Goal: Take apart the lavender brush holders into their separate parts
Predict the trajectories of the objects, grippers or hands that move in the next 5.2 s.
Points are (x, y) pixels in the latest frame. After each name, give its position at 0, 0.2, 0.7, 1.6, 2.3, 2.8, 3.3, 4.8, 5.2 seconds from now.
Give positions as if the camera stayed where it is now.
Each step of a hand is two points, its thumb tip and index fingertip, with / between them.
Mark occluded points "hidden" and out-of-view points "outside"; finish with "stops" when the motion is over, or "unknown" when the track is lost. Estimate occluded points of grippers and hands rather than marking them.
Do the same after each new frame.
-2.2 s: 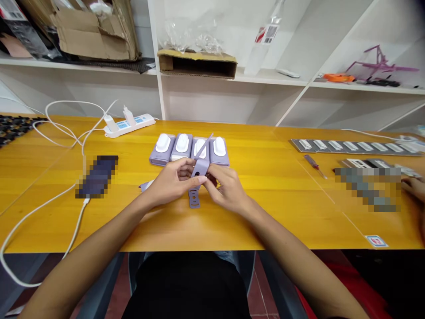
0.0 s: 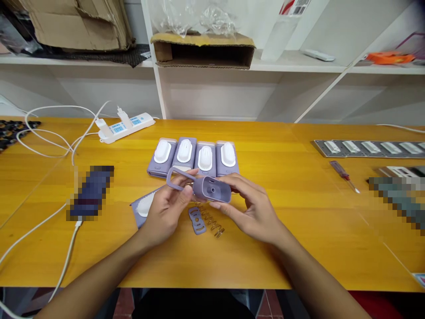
lavender end cap with hinged loop: (214, 189) (214, 186) (207, 194) (214, 201) (220, 202) (223, 195) (227, 187) (283, 209) (283, 209)
small slotted lavender plate: (197, 221) (197, 221) (197, 221) (197, 221) (197, 221) (196, 220) (199, 211) hidden (254, 208)
white roller: (202, 184) (202, 184) (202, 184) (202, 184) (202, 184) (202, 184) (201, 185) (256, 190) (256, 190)
clear plastic cover: (231, 183) (231, 183) (231, 183) (231, 183) (231, 183) (231, 183) (238, 189) (297, 201) (297, 201)
lavender holder body: (146, 208) (146, 208) (146, 208) (146, 208) (147, 206) (164, 203) (171, 208) (191, 201) (199, 200)
white oval brush head: (146, 205) (146, 205) (146, 205) (146, 205) (156, 202) (163, 200) (170, 207) (190, 199) (199, 199)
left hand: (195, 187)/(200, 171) (188, 182)/(193, 174) (189, 184)/(200, 180) (208, 192)/(205, 189) (191, 188)/(187, 181) (166, 219)/(166, 194) (170, 226)/(178, 197) (187, 220)/(192, 189) (196, 216)/(201, 182)
right hand: (213, 203)/(212, 184) (214, 199)/(215, 180) (211, 203)/(208, 187) (209, 208)/(212, 176) (220, 209)/(221, 199) (195, 223)/(199, 187) (190, 216)/(189, 188) (213, 206)/(207, 183) (201, 205)/(197, 181)

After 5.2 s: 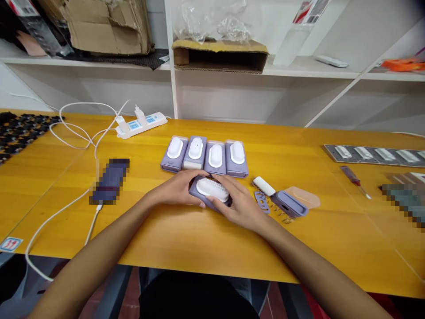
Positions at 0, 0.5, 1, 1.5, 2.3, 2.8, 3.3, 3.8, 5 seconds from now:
lavender holder body: (209, 193) (201, 189) (204, 187) (205, 187) (219, 197) (208, 185) (207, 195) stops
white oval brush head: (212, 189) (213, 194) (216, 193) (218, 190) (239, 196) (225, 190) (221, 190) (217, 194) (220, 196)
left hand: (205, 208)/(211, 177) (212, 183)/(208, 160) (209, 170)/(212, 166) (209, 176)/(209, 166) (222, 212)/(227, 170) (221, 205)/(212, 169) (212, 178)/(218, 182) (209, 174)/(216, 187) (215, 179)/(212, 181)
right hand: (210, 197)/(208, 175) (211, 198)/(217, 171) (213, 193)/(217, 179) (208, 202)/(215, 178) (209, 208)/(225, 182) (216, 207)/(220, 182) (215, 191)/(212, 178) (211, 189)/(209, 182) (213, 207)/(215, 187)

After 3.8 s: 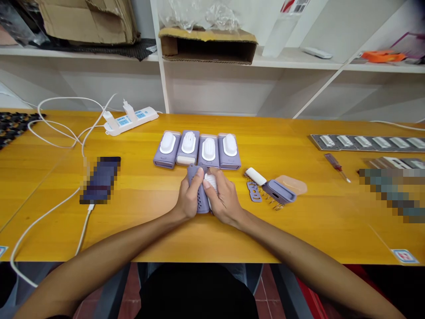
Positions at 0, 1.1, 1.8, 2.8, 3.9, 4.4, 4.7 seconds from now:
lavender holder body: (199, 189) (200, 187) (201, 186) (203, 186) (198, 181) (197, 180) (194, 176)
white oval brush head: (211, 185) (213, 188) (214, 192) (214, 196) (210, 187) (217, 187) (221, 181)
left hand: (203, 167)/(210, 180) (208, 172)/(206, 174) (210, 176)/(207, 174) (213, 178)/(213, 174) (206, 169)/(208, 168) (205, 166)/(204, 173) (191, 154)/(203, 168)
right hand: (205, 182)/(203, 175) (208, 200)/(209, 179) (214, 179)/(219, 191) (222, 180)/(226, 195) (213, 186)/(212, 195) (221, 186)/(222, 199) (225, 178)/(230, 191)

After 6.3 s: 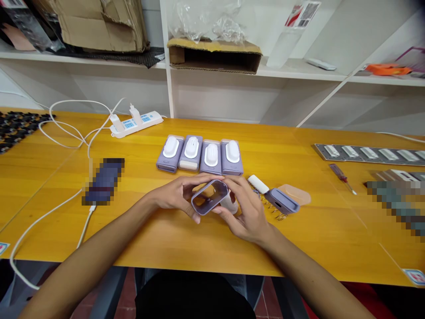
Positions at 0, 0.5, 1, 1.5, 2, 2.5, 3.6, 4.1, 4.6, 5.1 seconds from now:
lavender end cap with hinged loop: (282, 201) (282, 201) (282, 201) (282, 201) (282, 201) (292, 201) stops
white roller: (258, 184) (258, 184) (258, 184) (258, 184) (258, 184) (277, 180) hidden (278, 179) stops
lavender holder body: (209, 197) (204, 190) (207, 196) (216, 200) (229, 192) (242, 187) (253, 190) stops
white oval brush head: (230, 203) (230, 203) (230, 203) (248, 195) (260, 189) (267, 183) hidden (264, 185) stops
lavender holder with white brush: (171, 153) (171, 153) (171, 153) (171, 153) (171, 153) (172, 150) (224, 176) (196, 197) (190, 201) (188, 202)
clear plastic cover: hidden hidden hidden hidden hidden hidden (253, 170) (216, 195) (208, 200) (207, 200)
white roller: hidden hidden hidden hidden hidden hidden (249, 170) (213, 195) (206, 199) (205, 199)
left hand: (202, 224)/(223, 181) (198, 193)/(212, 173) (208, 186)/(207, 180) (210, 193)/(207, 185) (204, 181)/(206, 175) (180, 161)/(171, 146) (208, 195)/(208, 160) (197, 217)/(207, 182) (193, 216)/(204, 191) (189, 217)/(200, 194)
right hand: (215, 206)/(217, 180) (204, 209)/(211, 175) (210, 199)/(214, 187) (213, 198)/(213, 183) (227, 200)/(219, 179) (237, 193)/(232, 176) (252, 165)/(245, 152) (206, 204)/(206, 181) (199, 212)/(199, 189) (200, 208)/(201, 195)

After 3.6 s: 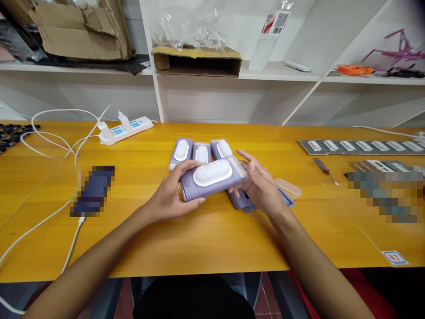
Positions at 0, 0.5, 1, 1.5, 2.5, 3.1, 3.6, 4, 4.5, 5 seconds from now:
lavender holder with white brush: (211, 178) (187, 200) (182, 205) (180, 206) (177, 201) (181, 200) (184, 200) (192, 201) (192, 206) (190, 200)
clear plastic cover: (238, 170) (206, 197) (198, 202) (197, 203) (209, 187) stops
white roller: (236, 170) (205, 197) (198, 201) (197, 202) (195, 197) (202, 195) (208, 195) (209, 198) (209, 205) (220, 194)
left hand: (200, 198)/(197, 163) (190, 220)/(198, 184) (187, 219)/(196, 194) (183, 221)/(193, 197) (185, 216)/(187, 185) (196, 218)/(196, 183) (200, 210)/(205, 187) (210, 217)/(210, 190) (214, 229)/(207, 203) (208, 216)/(204, 193)
right hand: (239, 165)/(232, 153) (197, 207)/(197, 184) (191, 215)/(192, 191) (191, 211)/(194, 198) (208, 192)/(210, 179) (199, 207)/(198, 181) (203, 198)/(205, 191) (207, 204)/(205, 196) (209, 211)/(202, 201) (223, 202)/(218, 188)

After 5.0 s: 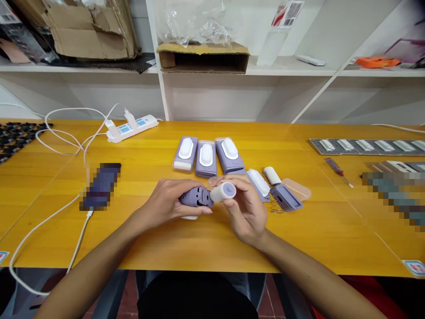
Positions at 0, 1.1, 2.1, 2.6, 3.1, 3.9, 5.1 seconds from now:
lavender holder with white brush: (193, 198) (179, 183) (195, 196) (188, 187) (190, 187) (192, 184) (195, 187)
white roller: (223, 191) (210, 190) (217, 201) stops
left hand: (211, 213)/(208, 191) (195, 187)/(189, 175) (206, 226)/(204, 185) (180, 200)/(187, 175) (186, 196)/(188, 183) (187, 183)/(187, 177) (189, 189)/(189, 181)
right hand: (227, 200)/(222, 186) (207, 195)/(206, 184) (207, 205)/(205, 190) (207, 197)/(205, 187) (218, 193)/(218, 180) (224, 183)/(219, 172) (225, 184)/(226, 168)

